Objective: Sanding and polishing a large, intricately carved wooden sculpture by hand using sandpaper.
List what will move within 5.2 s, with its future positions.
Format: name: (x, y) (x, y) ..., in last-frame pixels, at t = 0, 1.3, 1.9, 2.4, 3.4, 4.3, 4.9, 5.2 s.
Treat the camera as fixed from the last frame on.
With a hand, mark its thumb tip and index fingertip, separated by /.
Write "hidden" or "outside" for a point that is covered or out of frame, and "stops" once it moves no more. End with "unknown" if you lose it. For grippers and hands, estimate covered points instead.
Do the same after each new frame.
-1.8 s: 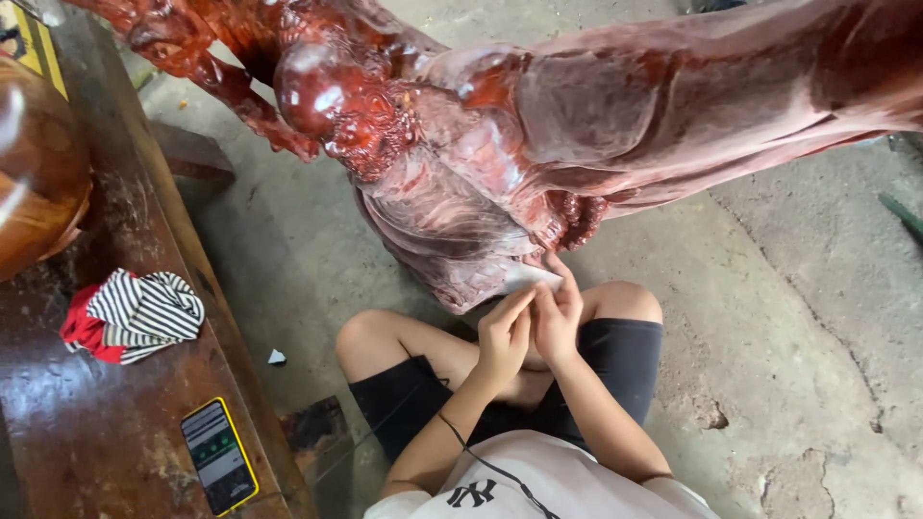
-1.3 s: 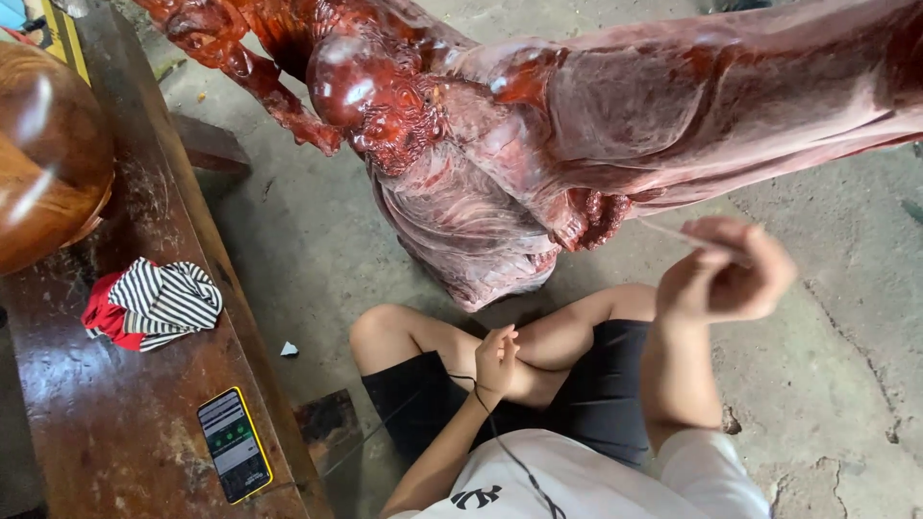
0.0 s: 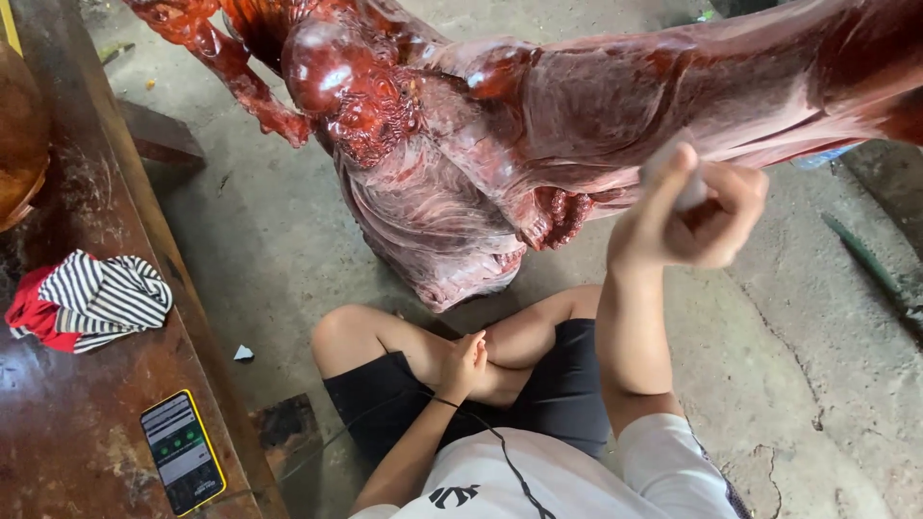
folded grey-white sandpaper: (678, 173) (596, 183) (770, 214) (832, 149) (904, 141) outside outside (907, 135)
right hand: (686, 145)/(695, 167) (591, 156)/(607, 176) (832, 197)/(827, 214) (878, 95)/(838, 141) outside/(913, 96) outside outside outside/(917, 95)

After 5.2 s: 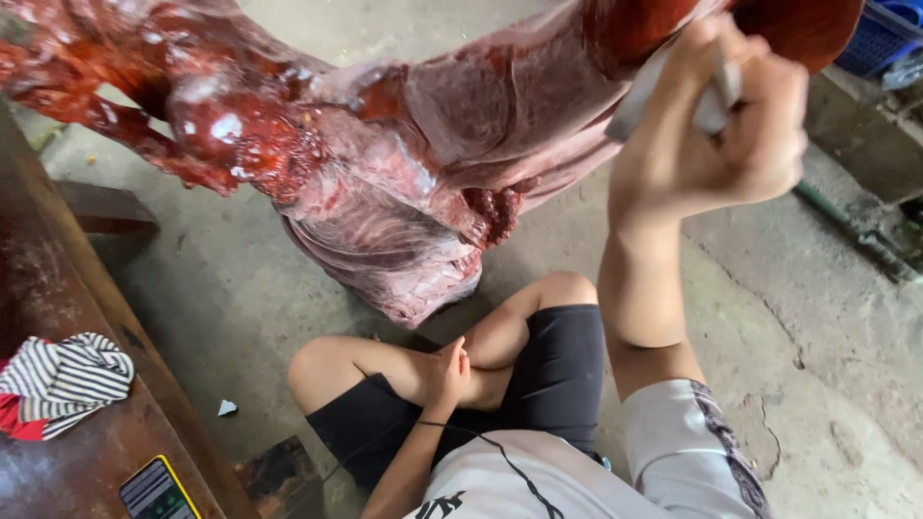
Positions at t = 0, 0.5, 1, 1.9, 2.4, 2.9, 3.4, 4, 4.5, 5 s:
folded grey-white sandpaper: (707, 98) (803, 43) (742, 86) (670, 139) (681, 133) (698, 126) (691, 114) (755, 64) (750, 84) (738, 76)
right hand: (715, 26)/(708, 60) outside unknown

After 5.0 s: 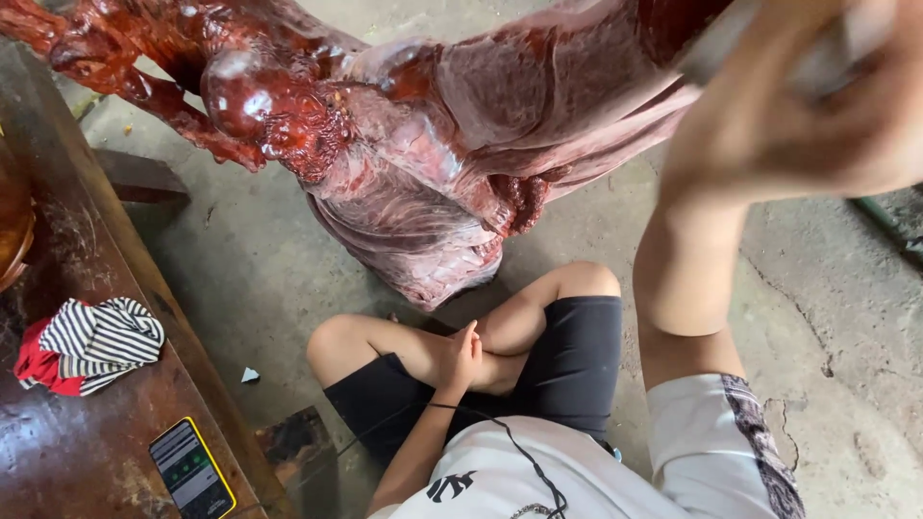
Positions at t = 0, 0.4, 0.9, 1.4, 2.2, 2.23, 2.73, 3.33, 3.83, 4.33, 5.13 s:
folded grey-white sandpaper: (803, 50) (793, 43) (783, 76) (712, 99) (721, 103) (709, 115) (690, 104) (751, 35) (843, 6) outside (884, 36)

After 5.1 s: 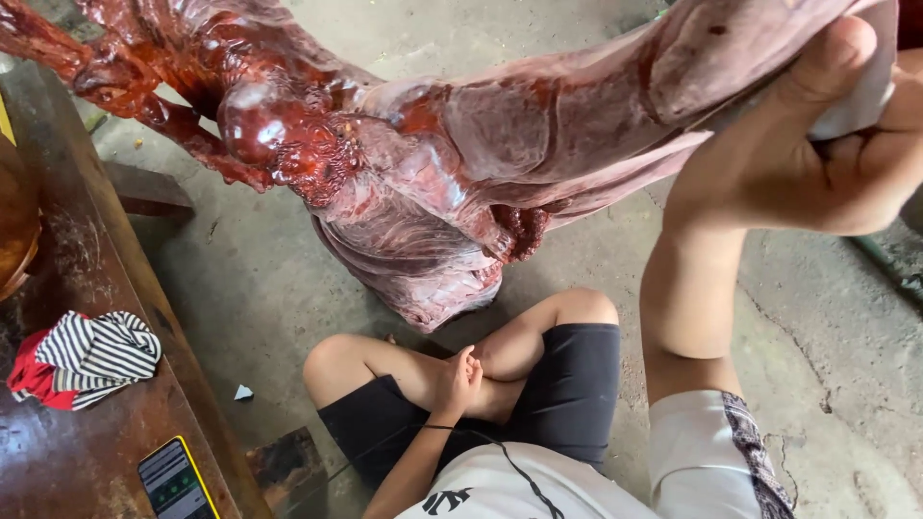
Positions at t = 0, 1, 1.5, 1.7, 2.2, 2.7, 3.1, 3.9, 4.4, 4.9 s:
folded grey-white sandpaper: (858, 94) (788, 82) (769, 109) (735, 126) (702, 104) (721, 120) (690, 107) (726, 94) (772, 140) (751, 90)
right hand: (855, 45)/(836, 99) (757, 116)/(832, 54) (760, 141)/(846, 107) (742, 137)/(826, 106) (691, 109)/(812, 98) (709, 123)/(799, 104) (673, 117)/(745, 76) (705, 110)/(779, 72) (748, 150)/(836, 126) (730, 106)/(826, 96)

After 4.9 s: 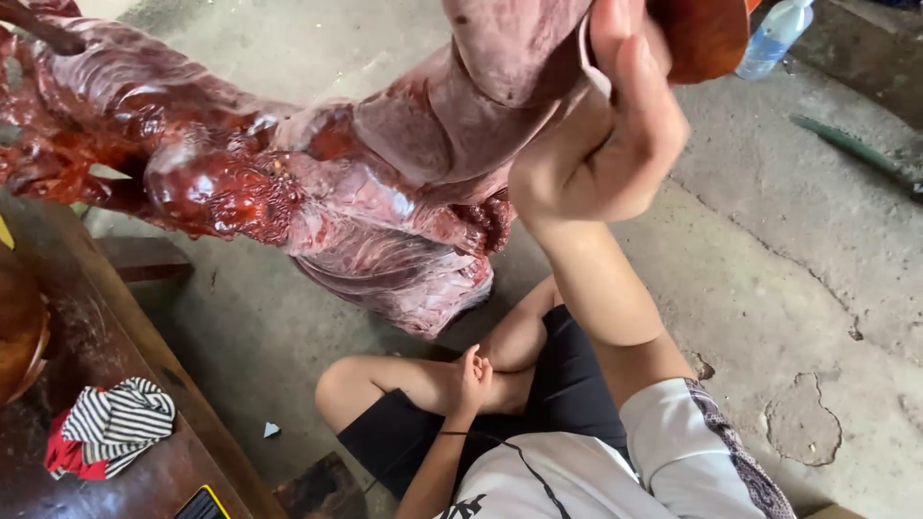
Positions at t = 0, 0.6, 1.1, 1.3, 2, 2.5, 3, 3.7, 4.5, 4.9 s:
folded grey-white sandpaper: (591, 63) (595, 104) (592, 100) (590, 99) (586, 93) (584, 97) (580, 113) (553, 135) (589, 82) (657, 153)
right hand: (593, 78)/(637, 60) (594, 98)/(610, 82) (602, 106)/(608, 104) (609, 86)/(606, 89) (582, 84)/(593, 56) (581, 95)/(583, 69) (576, 117)/(585, 89) (556, 114)/(553, 111) (583, 87)/(591, 59) (668, 148)/(689, 136)

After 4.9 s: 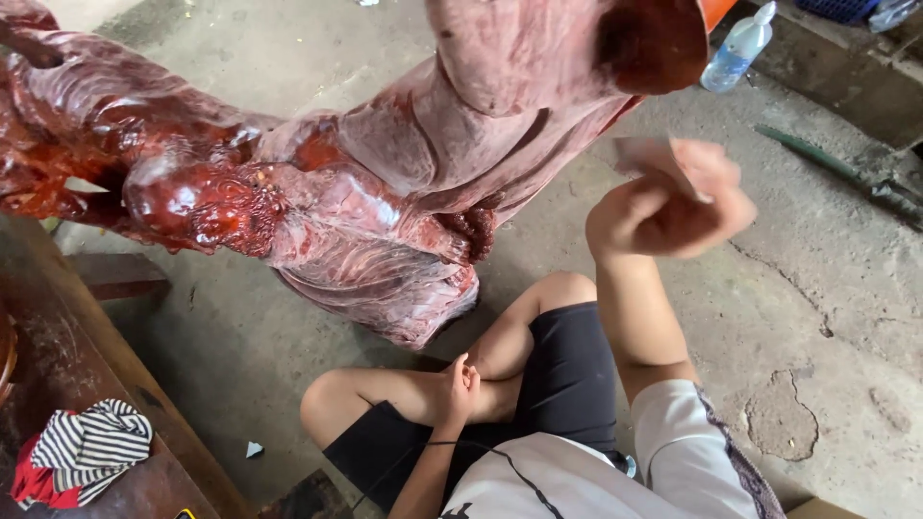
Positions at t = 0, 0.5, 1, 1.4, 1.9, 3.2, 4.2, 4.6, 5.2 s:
folded grey-white sandpaper: (658, 161) (695, 126) (710, 133) (670, 135) (692, 127) (585, 152) (675, 136) (669, 131) (673, 126)
right hand: (669, 156)/(690, 145) (696, 115)/(715, 114) (707, 88)/(727, 133) (667, 95)/(681, 137) (677, 88)/(703, 127) (606, 115)/(593, 124) (684, 104)/(684, 140) (685, 93)/(686, 128) (675, 80)/(681, 129)

